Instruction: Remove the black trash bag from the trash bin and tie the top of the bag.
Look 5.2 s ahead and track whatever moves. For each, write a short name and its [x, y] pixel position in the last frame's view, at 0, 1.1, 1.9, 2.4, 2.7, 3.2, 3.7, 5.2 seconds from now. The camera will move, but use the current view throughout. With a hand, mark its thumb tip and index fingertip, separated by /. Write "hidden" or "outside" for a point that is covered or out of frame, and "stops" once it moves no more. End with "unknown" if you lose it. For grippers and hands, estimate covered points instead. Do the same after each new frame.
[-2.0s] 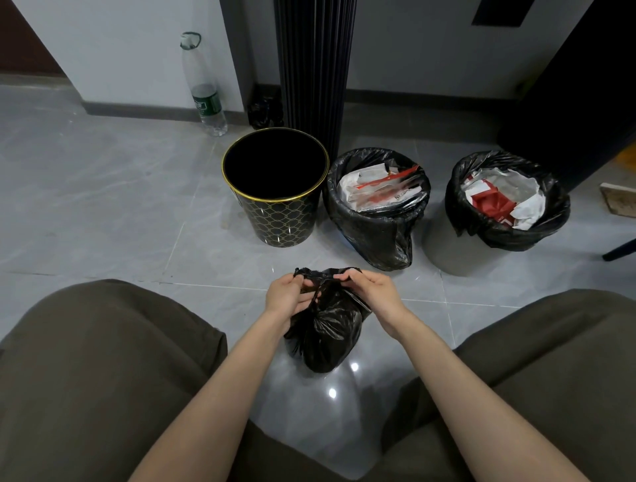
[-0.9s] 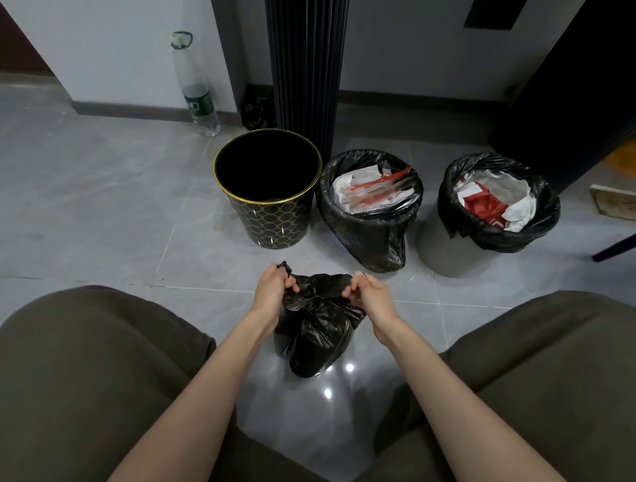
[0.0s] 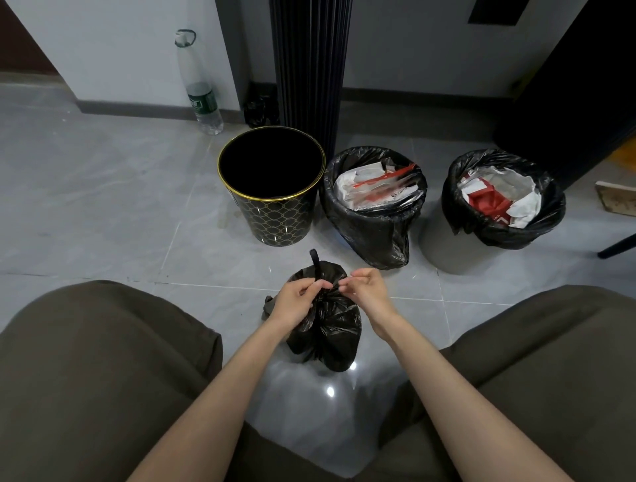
left hand: [322, 280]/[334, 284] [283, 285]/[299, 276] [314, 255]/[328, 260] [324, 259]/[317, 257] [323, 285]/[314, 297] [319, 273]/[328, 276] [316, 290]/[315, 289] [300, 288]/[328, 273]
right hand: [350, 282]/[351, 273] [333, 283]/[324, 293] [329, 298]/[336, 314] [324, 291]/[326, 316] [330, 286]/[336, 310] [336, 284]/[329, 292] [340, 281]/[333, 292] [344, 306]/[325, 308]

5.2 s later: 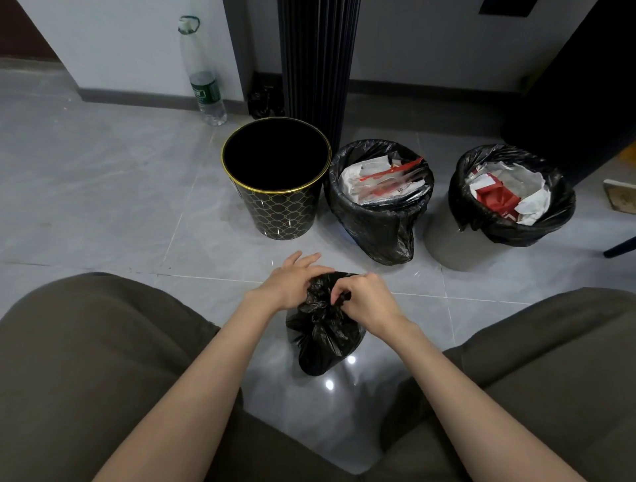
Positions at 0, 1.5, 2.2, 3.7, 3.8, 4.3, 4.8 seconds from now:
small black trash bag: [324, 325] [331, 320] [335, 319] [338, 320] [339, 321] [337, 320] [334, 321]
left hand: [305, 282]/[333, 267] [329, 286]/[333, 284] [327, 301]/[331, 299] [337, 302]/[332, 294] [339, 297]/[335, 293] [333, 291]/[332, 290] [317, 292]/[319, 286]
right hand: [349, 302]/[330, 303] [335, 284]/[340, 278] [356, 285]/[360, 289] [356, 281]/[359, 283] [356, 281]/[361, 283] [360, 282]/[363, 280] [342, 284]/[342, 270]

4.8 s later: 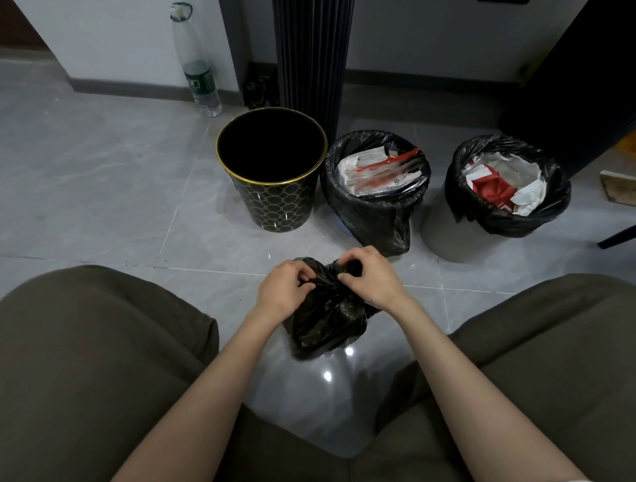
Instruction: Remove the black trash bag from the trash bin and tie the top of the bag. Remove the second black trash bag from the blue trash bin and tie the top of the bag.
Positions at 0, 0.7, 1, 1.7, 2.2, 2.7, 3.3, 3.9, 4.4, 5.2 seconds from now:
small black trash bag: [330, 312] [303, 293] [264, 258] [231, 233] [245, 232] stops
black trash bag with wrappers: [377, 187] [377, 187] [377, 187] [377, 187] [377, 187] [377, 189] [364, 243] [361, 244] [363, 239] [371, 239]
left hand: [313, 283]/[315, 277] [267, 250]/[270, 240] [234, 242]/[234, 226] [250, 247]/[242, 226] [327, 206]/[332, 191] [346, 221]/[346, 209] [326, 280]/[322, 284] [326, 278]/[331, 276] [325, 257]/[325, 255] [329, 263]/[325, 261]
right hand: [338, 275]/[338, 261] [311, 259]/[312, 258] [266, 226]/[271, 234] [287, 224]/[278, 217] [395, 218]/[387, 209] [400, 233]/[388, 227] [425, 281]/[409, 279] [407, 274]/[402, 269] [408, 268]/[417, 263] [435, 262]/[427, 263]

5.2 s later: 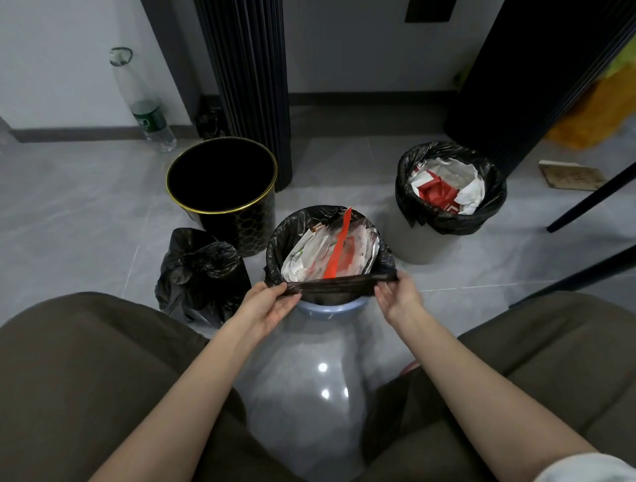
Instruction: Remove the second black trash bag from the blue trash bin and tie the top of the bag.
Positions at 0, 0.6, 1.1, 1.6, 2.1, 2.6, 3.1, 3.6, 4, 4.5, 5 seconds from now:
black trash bag with wrappers: [330, 255] [330, 258] [327, 253] [328, 258] [329, 260] [331, 252] [333, 275] [329, 272] [331, 274] [327, 280] [350, 260]
blue mesh trash bin: [331, 307] [331, 307] [331, 307] [331, 307] [331, 307] [331, 307] [331, 307] [331, 307] [331, 307] [323, 269] [352, 296]
left hand: [286, 287]/[280, 286] [280, 275]/[280, 287] [266, 264]/[264, 262] [267, 257]/[274, 256] [261, 243]/[268, 249] [271, 217]/[287, 226] [302, 282]/[290, 281] [283, 293]/[303, 288] [295, 302]/[323, 299] [299, 314]/[280, 306] [301, 297]/[306, 301]
right hand: [391, 270]/[384, 272] [396, 257]/[381, 272] [385, 237]/[397, 222] [391, 240]/[380, 239] [393, 228]/[389, 234] [384, 203]/[370, 200] [335, 295]/[332, 280] [351, 274]/[336, 266] [348, 284]/[325, 283] [346, 260]/[346, 273] [379, 208]/[373, 218]

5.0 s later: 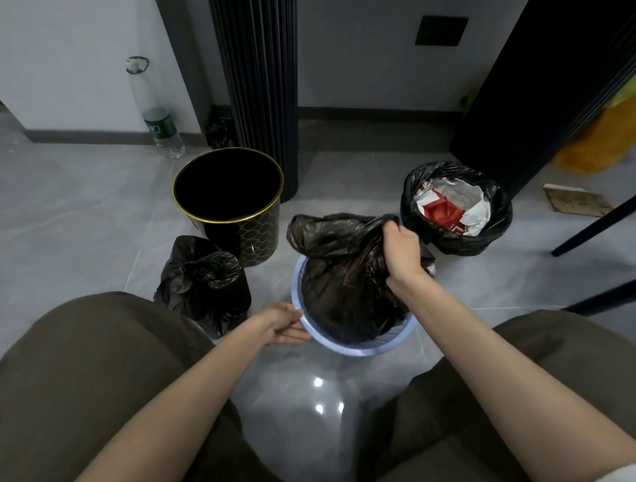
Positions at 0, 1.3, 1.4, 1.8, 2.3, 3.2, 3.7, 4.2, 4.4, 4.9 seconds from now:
black trash bag with wrappers: [353, 276] [378, 236] [372, 236] [346, 279] [319, 316] [297, 320] [293, 316] [293, 322] [287, 320] [281, 325]
blue mesh trash bin: [353, 313] [335, 197] stops
left hand: [301, 312]/[306, 316] [312, 216]/[318, 216] [317, 221]/[320, 222] [315, 212]/[315, 231] [256, 266]/[266, 263] [205, 270]/[219, 265] [166, 273]/[180, 267] [183, 264]/[197, 273] [185, 261]/[200, 267] [196, 259]/[209, 267]
right hand: [385, 226]/[379, 236] [415, 202]/[409, 196] [401, 203]/[389, 198] [351, 246]/[345, 244] [332, 272]/[337, 277] [398, 283]/[385, 255] [409, 285]/[395, 273] [282, 309]/[292, 251] [266, 338]/[269, 262] [282, 283]/[274, 287]

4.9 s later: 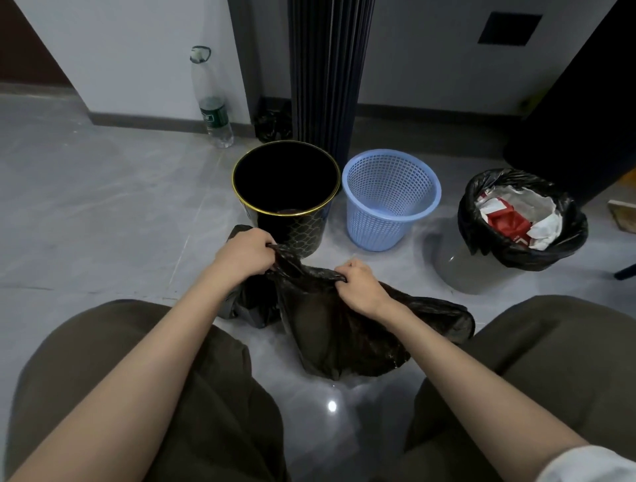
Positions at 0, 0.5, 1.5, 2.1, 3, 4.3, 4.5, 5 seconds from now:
black trash bag with wrappers: [341, 324] [344, 338] [342, 369] [345, 350] [355, 349] [360, 331] [359, 335] [355, 332]
left hand: [265, 250]/[275, 260] [287, 257]/[305, 265] [256, 260]/[276, 262] [253, 261]/[275, 262] [331, 300]/[331, 307] [327, 280]/[318, 279] [341, 269]/[338, 286] [301, 274]/[309, 260]
right hand: [341, 282]/[332, 284] [307, 307]/[284, 299] [334, 322]/[331, 328] [331, 313]/[341, 309] [329, 308]/[333, 305] [345, 278]/[354, 289] [344, 283]/[350, 292] [344, 276]/[353, 287]

